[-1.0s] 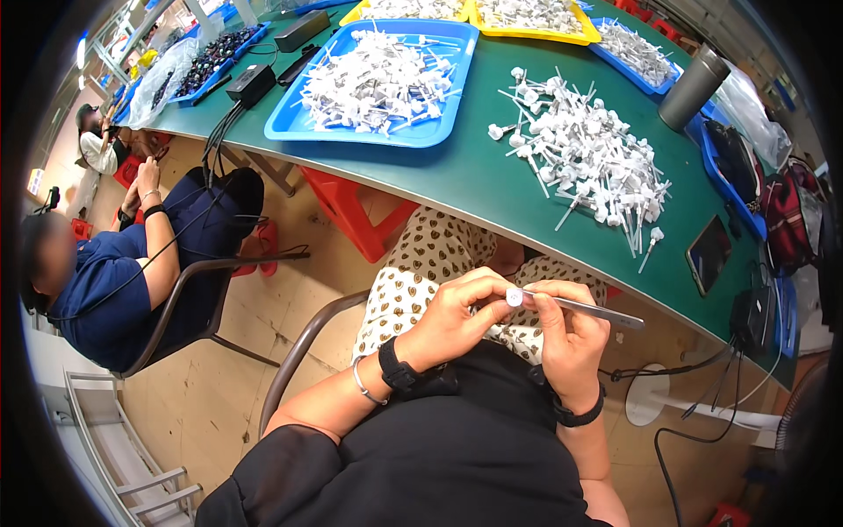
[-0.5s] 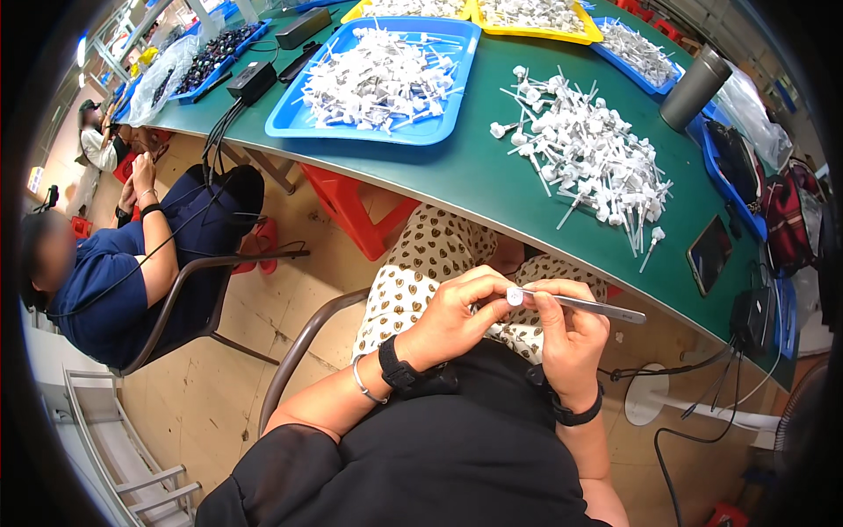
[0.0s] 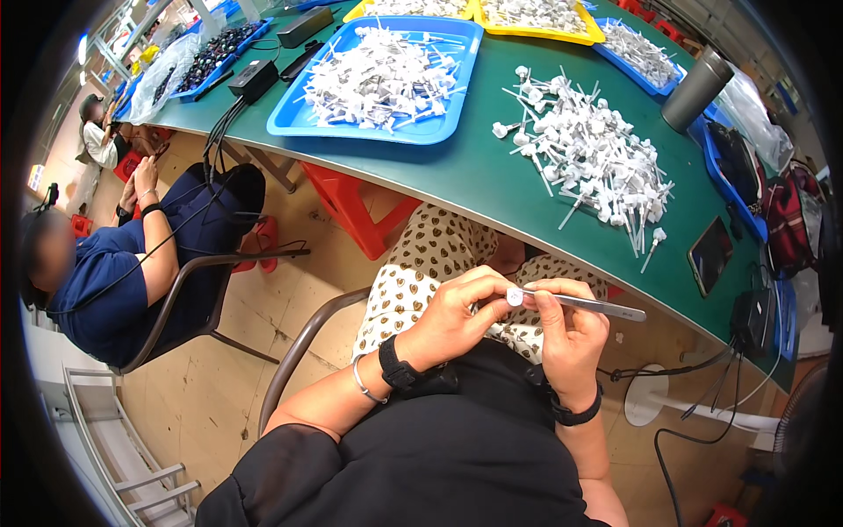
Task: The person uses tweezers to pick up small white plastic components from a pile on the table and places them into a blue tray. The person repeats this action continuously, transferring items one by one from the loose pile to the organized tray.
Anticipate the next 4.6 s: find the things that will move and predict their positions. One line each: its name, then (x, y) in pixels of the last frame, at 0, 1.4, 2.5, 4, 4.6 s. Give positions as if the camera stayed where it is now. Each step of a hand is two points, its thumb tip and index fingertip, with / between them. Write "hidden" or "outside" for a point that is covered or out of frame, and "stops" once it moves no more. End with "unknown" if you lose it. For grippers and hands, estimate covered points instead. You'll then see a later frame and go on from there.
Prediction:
metal tweezers: (585, 303) (578, 305) (579, 301) (619, 299) (618, 298)
small white plastic component: (514, 296) (513, 301) (512, 298) (498, 202) hidden
left hand: (509, 304)/(517, 294) (511, 307)/(518, 298) (510, 305)/(515, 295) (492, 205)/(498, 196) (453, 142)/(441, 122)
right hand: (538, 293)/(538, 286) (530, 297)/(532, 292) (533, 292)/(533, 287) (582, 285)/(582, 276) (583, 285)/(583, 274)

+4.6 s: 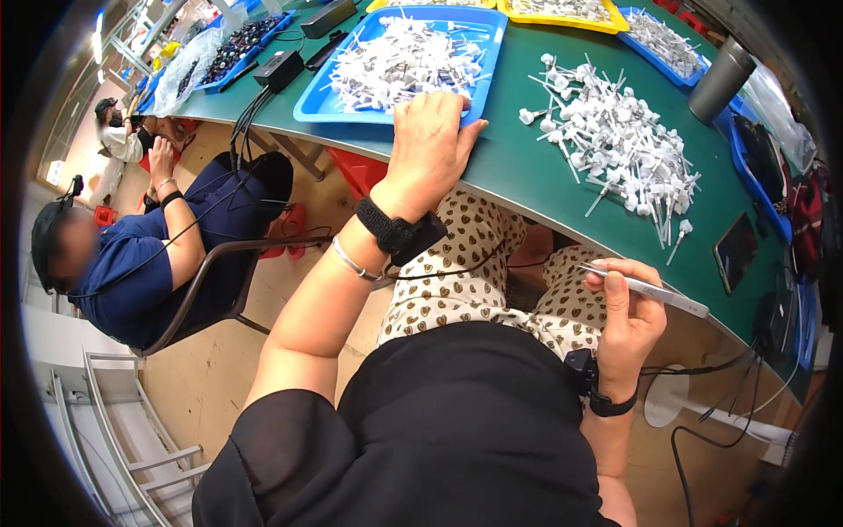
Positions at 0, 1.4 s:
blue tray of white components: (404, 65) (366, 86)
left hand: (480, 128)/(468, 108) (262, 150)/(270, 142)

